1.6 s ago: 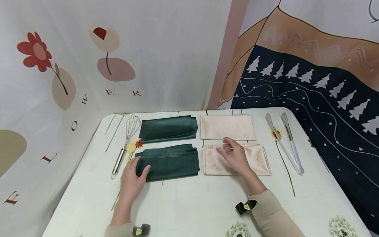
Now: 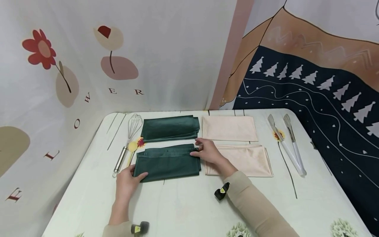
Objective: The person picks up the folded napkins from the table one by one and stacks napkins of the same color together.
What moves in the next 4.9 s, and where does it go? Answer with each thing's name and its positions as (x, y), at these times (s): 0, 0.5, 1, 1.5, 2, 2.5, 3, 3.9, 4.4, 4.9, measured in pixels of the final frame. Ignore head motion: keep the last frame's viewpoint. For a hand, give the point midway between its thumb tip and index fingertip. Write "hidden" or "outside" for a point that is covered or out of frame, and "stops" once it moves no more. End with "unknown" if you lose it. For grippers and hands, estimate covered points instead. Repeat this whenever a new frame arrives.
dark green folded napkin: (168, 163) (169, 163) (168, 163) (169, 163) (168, 160) (169, 161) (168, 163) (168, 154) (170, 148) (170, 139)
left hand: (135, 171) (138, 174) (135, 169) (137, 169) (133, 162) (133, 160) (135, 163) (135, 154) (137, 147) (139, 138)
right hand: (187, 145) (183, 153) (183, 148) (183, 150) (184, 150) (188, 159) (189, 160) (189, 150) (190, 144) (190, 136)

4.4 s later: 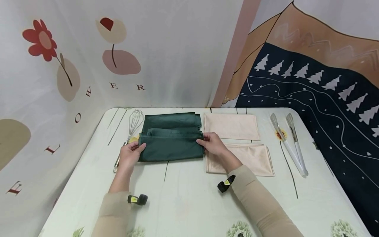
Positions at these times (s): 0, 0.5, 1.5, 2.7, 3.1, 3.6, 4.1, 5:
dark green folded napkin: (171, 145) (172, 136) (173, 128) stops
left hand: (138, 143) (140, 135) (141, 125) (141, 121) (143, 119) (158, 125) (167, 136) (180, 146)
right hand: (192, 141) (192, 134) (191, 123) (190, 120) (195, 117) (201, 123) (210, 130) (227, 140)

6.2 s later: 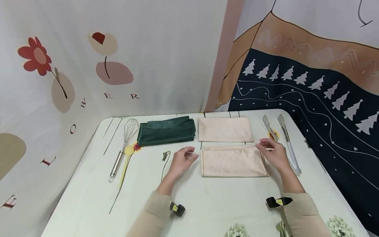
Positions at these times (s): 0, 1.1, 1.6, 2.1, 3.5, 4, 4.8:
pale pink folded napkin: (233, 162) (234, 162) (234, 162) (234, 161) (232, 154) (229, 145) (226, 134)
left hand: (191, 152) (201, 152) (206, 158) (202, 152) (200, 152) (197, 142) (195, 133)
right hand: (254, 143) (250, 155) (248, 158) (250, 158) (254, 154) (250, 145) (246, 133)

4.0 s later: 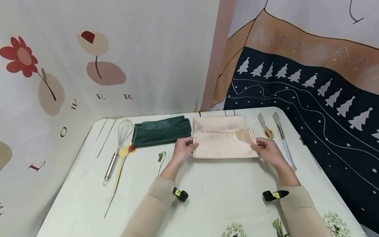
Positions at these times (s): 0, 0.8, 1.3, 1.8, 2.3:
pale pink folded napkin: (225, 144) (221, 133) (220, 129) stops
left hand: (193, 142) (191, 133) (191, 126) (194, 123) (189, 123)
right hand: (246, 144) (241, 132) (239, 125) (239, 124) (244, 123)

